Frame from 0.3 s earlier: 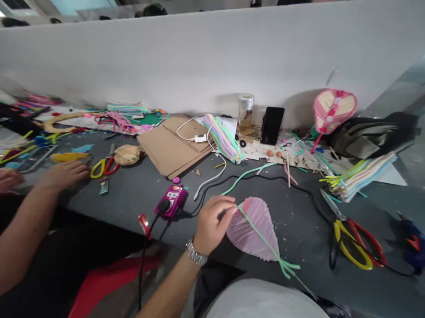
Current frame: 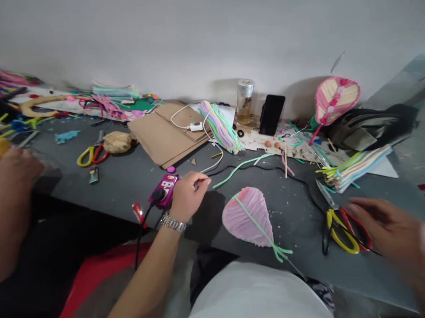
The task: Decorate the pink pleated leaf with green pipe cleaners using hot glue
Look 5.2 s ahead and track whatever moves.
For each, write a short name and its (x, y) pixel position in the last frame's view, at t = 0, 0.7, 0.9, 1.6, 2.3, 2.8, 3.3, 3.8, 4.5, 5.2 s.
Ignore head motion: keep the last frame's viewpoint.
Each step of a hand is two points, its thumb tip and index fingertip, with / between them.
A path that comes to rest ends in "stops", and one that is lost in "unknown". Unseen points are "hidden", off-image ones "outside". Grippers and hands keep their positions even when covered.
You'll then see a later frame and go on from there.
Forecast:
long green pipe cleaner: (240, 165) (255, 177) (271, 174) (271, 172) (270, 173) (271, 172) (273, 170) (273, 162) stops
left hand: (208, 179)/(209, 182) (218, 188)/(218, 192) (226, 192)/(226, 197) (232, 198)/(231, 195) (239, 201)/(235, 195) (240, 202)/(236, 196) (240, 203)/(236, 198) stops
right hand: (353, 210)/(353, 206) (228, 186)/(226, 186) (236, 189)/(237, 195) (245, 186)/(244, 191) (245, 189)/(244, 193) (245, 188)/(245, 193) (245, 189)/(245, 193) (247, 184)/(244, 187) (253, 184)/(250, 189) (251, 185)/(249, 190)

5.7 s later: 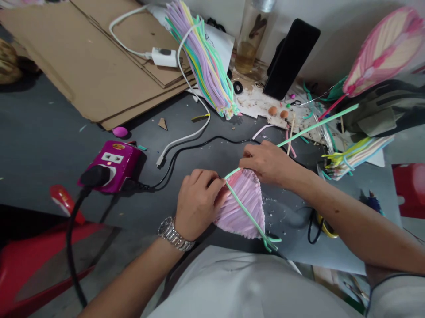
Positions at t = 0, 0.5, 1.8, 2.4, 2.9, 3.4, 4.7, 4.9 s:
long green pipe cleaner: (287, 141) (286, 149) (290, 157) (294, 180) (292, 190) (289, 176) (289, 177) (285, 179)
left hand: (228, 190)/(224, 186) (227, 190)/(223, 186) (227, 189)/(224, 185) (227, 190)/(223, 186) (232, 187)/(222, 187) (231, 186)/(222, 189) (238, 179)/(239, 177) (238, 179)/(239, 177)
right hand: (251, 164)/(245, 168) (254, 165)/(249, 169) (254, 169)/(246, 171) (250, 171)/(243, 176) (246, 175)/(244, 178) (260, 167)/(253, 169) (259, 172)/(253, 175) (266, 174)/(256, 174)

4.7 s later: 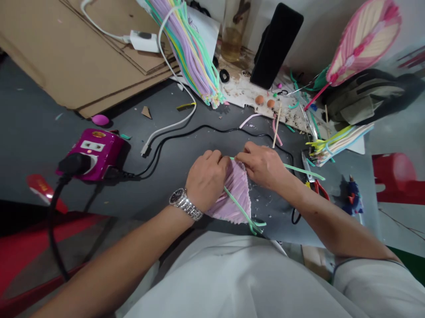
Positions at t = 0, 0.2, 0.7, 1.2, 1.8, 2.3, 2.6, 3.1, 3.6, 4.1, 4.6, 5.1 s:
long green pipe cleaner: (274, 163) (270, 165) (270, 172) (271, 173) (265, 174) (260, 175) (257, 172) (262, 173) (269, 168) (268, 165) (267, 173) (276, 176)
left hand: (225, 167)/(226, 165) (225, 167)/(227, 165) (224, 167)/(226, 165) (224, 167)/(226, 165) (224, 165)/(225, 163) (219, 166)/(223, 155) (205, 171)/(207, 166) (218, 173)/(213, 172) (217, 173)/(213, 172) (217, 173)/(213, 172) (218, 174)/(221, 164) (220, 171)/(223, 165)
right hand: (245, 160)/(241, 163) (252, 161)/(244, 162) (252, 168)/(245, 170) (251, 165)/(246, 168) (240, 161)/(237, 164) (236, 162)/(234, 165) (238, 162)/(235, 165) (225, 165)/(229, 165) (223, 166)/(223, 164) (223, 165)/(226, 166) (232, 158)/(230, 161) (230, 162)/(232, 165)

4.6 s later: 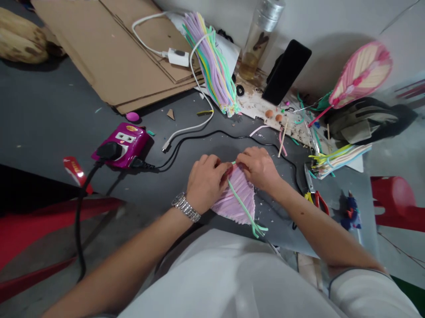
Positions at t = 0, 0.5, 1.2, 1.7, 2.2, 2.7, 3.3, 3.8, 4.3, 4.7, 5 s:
pink pleated leaf with green stem: (235, 196) (234, 198) (229, 207) (232, 224) (254, 252) (260, 259) (249, 250) (250, 251) (250, 244) (249, 241) (248, 240)
long green pipe cleaner: (272, 178) (280, 182) (249, 175) (263, 190) (287, 233) (291, 237) (284, 258) (287, 260) (289, 260) (289, 255) (288, 253)
left hand: (227, 175)/(230, 167) (229, 173)/(232, 168) (225, 183)/(219, 179) (233, 197)/(228, 196) (263, 234)/(248, 233) (269, 247)/(253, 241) (252, 237)/(242, 234) (255, 233)/(246, 231) (240, 232)/(235, 227) (241, 223)/(238, 222) (235, 227)/(232, 223)
right hand: (241, 162)/(239, 165) (239, 166)/(240, 169) (243, 178)/(241, 169) (249, 190)/(246, 182) (258, 224)/(261, 225) (261, 232)/(266, 234) (259, 223)/(261, 228) (257, 225)/(261, 227) (259, 217)/(260, 220) (258, 210)/(260, 213) (257, 209)/(258, 212)

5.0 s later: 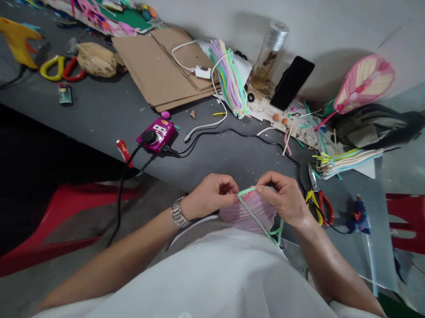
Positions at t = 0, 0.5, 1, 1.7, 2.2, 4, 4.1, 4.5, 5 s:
pink pleated leaf with green stem: (248, 213) (249, 212) (252, 210) (244, 192) stops
long green pipe cleaner: (281, 225) (282, 224) (289, 226) (279, 179) (270, 163) (202, 159) (200, 161) (194, 174) (195, 176)
blue hot glue gun: (359, 217) (359, 217) (359, 217) (359, 217) (359, 217) (384, 220) (384, 217) (296, 178) (270, 179)
left hand: (238, 201)/(235, 199) (247, 198)/(241, 195) (252, 190)/(245, 191) (247, 166)/(244, 167) (232, 171)/(235, 171) (241, 157)/(236, 157) (240, 159)/(234, 159) (237, 166)/(232, 168) (235, 167)/(232, 170)
right hand: (257, 189)/(258, 192) (254, 187)/(256, 192) (261, 188)/(261, 189) (270, 177)/(272, 169) (275, 167)/(270, 165) (382, 215)/(370, 221) (372, 213)/(365, 215) (292, 187)/(285, 190) (265, 181)/(260, 181)

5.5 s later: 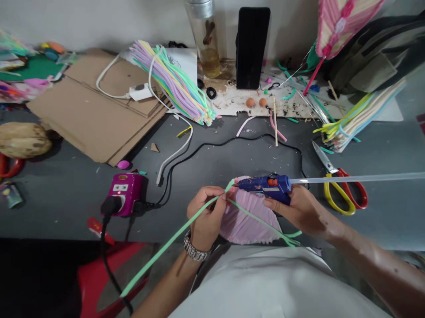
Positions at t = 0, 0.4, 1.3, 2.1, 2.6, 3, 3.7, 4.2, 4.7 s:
long green pipe cleaner: (175, 236) (175, 235) (180, 229) (178, 228) (174, 234) stops
blue hot glue gun: (269, 186) (269, 185) (266, 178) (264, 175) (257, 176) (260, 174) (266, 171) (265, 172) (272, 172)
right hand: (262, 200)/(258, 195) (262, 196)/(259, 194) (262, 191)/(270, 198) (259, 187)/(276, 193) (254, 186)/(265, 190) (257, 184)/(269, 188) (260, 183)/(270, 184) (262, 183)/(267, 182) (267, 182)/(274, 184)

